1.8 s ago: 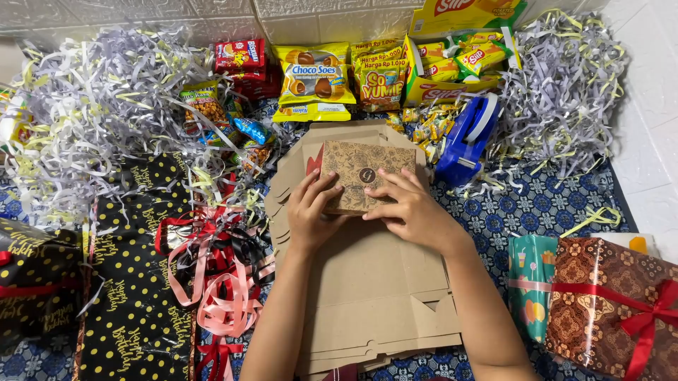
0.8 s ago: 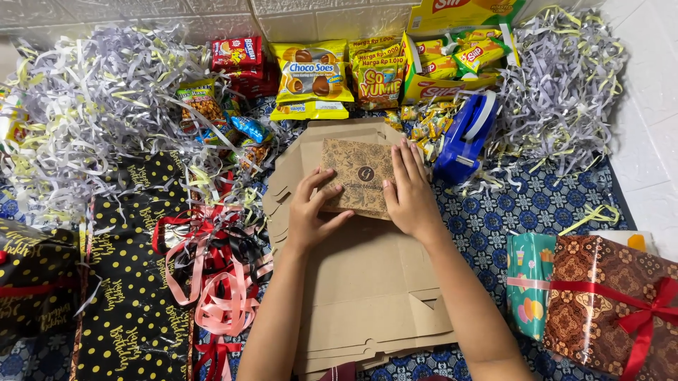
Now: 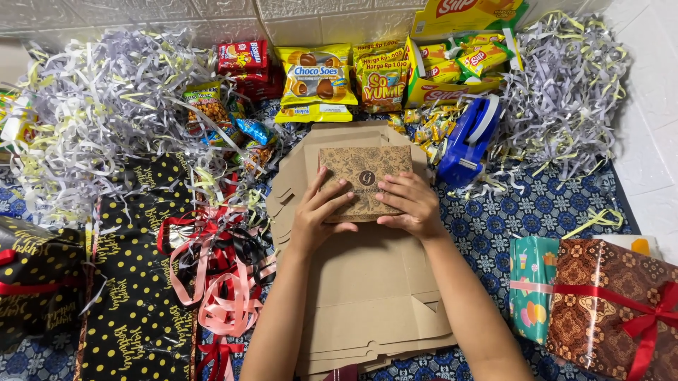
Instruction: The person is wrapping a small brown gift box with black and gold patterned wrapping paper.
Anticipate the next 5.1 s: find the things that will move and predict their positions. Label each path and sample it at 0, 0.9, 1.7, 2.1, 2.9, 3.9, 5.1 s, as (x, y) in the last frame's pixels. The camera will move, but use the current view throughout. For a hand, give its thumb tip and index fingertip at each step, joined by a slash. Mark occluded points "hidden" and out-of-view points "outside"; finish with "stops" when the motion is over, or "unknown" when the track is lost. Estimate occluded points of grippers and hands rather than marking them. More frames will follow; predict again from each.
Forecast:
small brown floral-patterned gift box: (366, 182) (365, 180) (365, 178) (362, 177) (361, 176) (362, 168) (366, 165)
left hand: (361, 227)/(352, 195) (358, 215)/(352, 196) (353, 211)/(347, 199) (354, 218)/(337, 190) (356, 221)/(333, 194) (351, 214)/(343, 197) (359, 216)/(347, 189)
right hand: (374, 221)/(376, 199) (372, 216)/(373, 202) (399, 188)/(403, 156) (405, 178)/(400, 175) (378, 209)/(382, 186) (400, 188)/(397, 160) (369, 211)/(362, 187)

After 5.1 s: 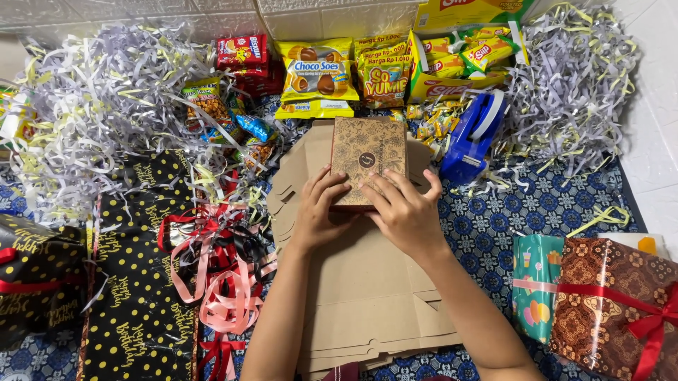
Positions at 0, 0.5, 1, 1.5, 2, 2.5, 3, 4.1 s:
left hand: (361, 214)/(349, 187) (360, 210)/(347, 187) (362, 211)/(350, 186) (361, 211)/(350, 185) (360, 209)/(352, 185) (358, 210)/(349, 185) (357, 207)/(350, 184) (347, 208)/(350, 187)
right hand: (371, 209)/(364, 185) (368, 211)/(350, 194) (375, 198)/(359, 198) (371, 202)/(353, 199) (380, 197)/(352, 208) (371, 200)/(350, 208) (365, 200)/(353, 203) (365, 197)/(353, 203)

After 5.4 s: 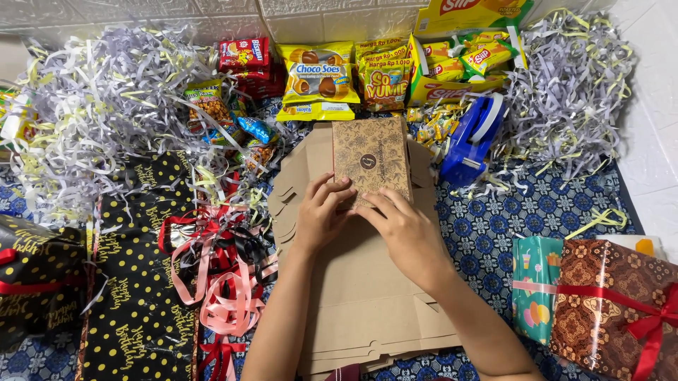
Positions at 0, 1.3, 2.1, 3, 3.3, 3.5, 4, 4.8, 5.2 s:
left hand: (357, 208)/(354, 190) (363, 224)/(350, 183) (363, 215)/(347, 184) (344, 200)/(346, 189) (340, 197)/(344, 190) (344, 201)/(343, 190) (351, 200)/(340, 190) (349, 197)/(355, 184) (340, 199)/(337, 180)
right hand: (389, 222)/(359, 211) (370, 205)/(372, 195) (390, 197)/(385, 187) (391, 198)/(385, 197) (388, 197)/(384, 197) (389, 196)/(384, 196) (393, 208)/(383, 191) (387, 194)/(390, 177) (390, 193)/(393, 183)

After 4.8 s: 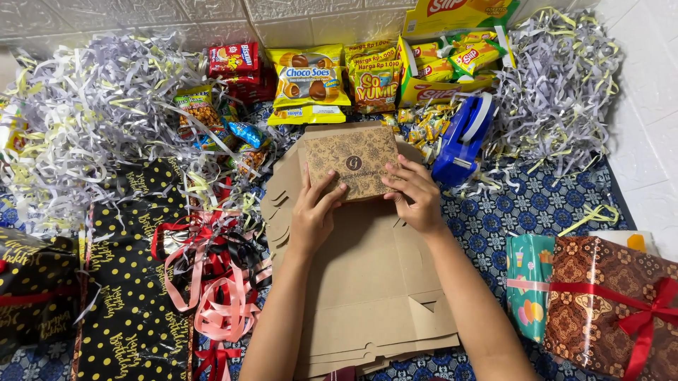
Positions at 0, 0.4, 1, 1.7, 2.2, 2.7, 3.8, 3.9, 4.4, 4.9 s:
left hand: (341, 200)/(347, 187) (332, 202)/(328, 182) (328, 198)/(320, 179) (327, 215)/(306, 169) (335, 199)/(335, 182) (344, 204)/(335, 184) (312, 192)/(304, 160) (312, 193)/(304, 162) (342, 201)/(334, 177) (353, 205)/(338, 179)
right hand: (378, 196)/(381, 179) (381, 194)/(383, 184) (379, 202)/(387, 188) (401, 205)/(397, 160) (387, 196)/(375, 176) (373, 203)/(370, 177) (391, 194)/(395, 151) (392, 193)/(395, 154) (377, 203)/(368, 182) (367, 203)/(366, 185)

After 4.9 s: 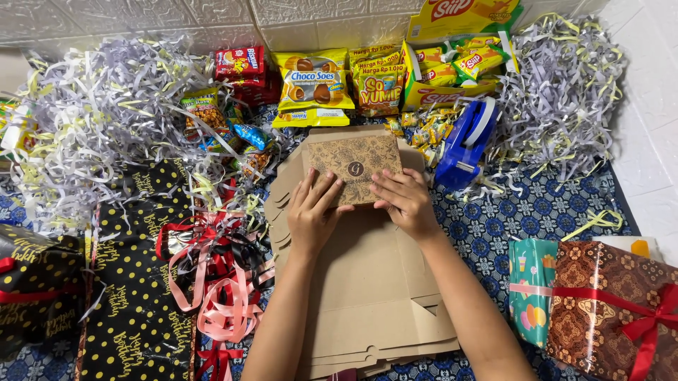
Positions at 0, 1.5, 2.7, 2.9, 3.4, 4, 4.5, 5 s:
left hand: (356, 207)/(341, 182) (360, 201)/(355, 188) (350, 204)/(346, 193) (350, 209)/(327, 176) (347, 211)/(328, 173) (320, 192)/(308, 163) (317, 193)/(315, 164) (329, 202)/(309, 169)
right hand: (370, 206)/(369, 188) (364, 202)/(362, 194) (380, 199)/(372, 189) (383, 202)/(373, 185) (385, 201)/(379, 180) (397, 190)/(385, 168) (395, 191)/(390, 162) (399, 194)/(401, 162)

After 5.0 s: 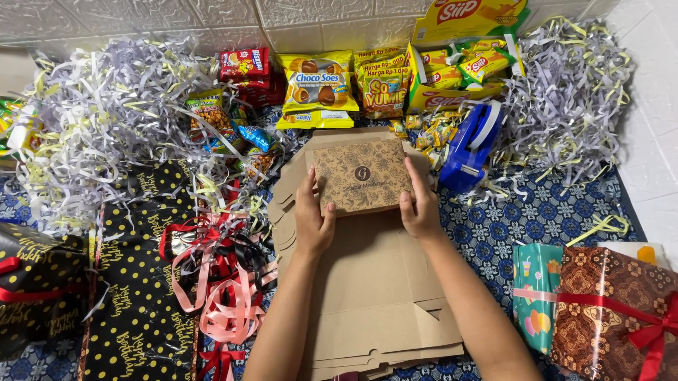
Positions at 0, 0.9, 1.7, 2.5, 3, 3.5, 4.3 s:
left hand: (332, 205)/(313, 171) (336, 205)/(345, 192) (363, 210)/(351, 191) (363, 205)/(359, 196) (363, 205)/(365, 199) (365, 205)/(361, 196) (354, 206)/(354, 206)
right hand: (402, 197)/(405, 165) (402, 198)/(389, 179) (377, 209)/(376, 192) (371, 204)/(370, 200) (370, 204)/(369, 202) (372, 201)/(372, 202) (387, 198)/(379, 199)

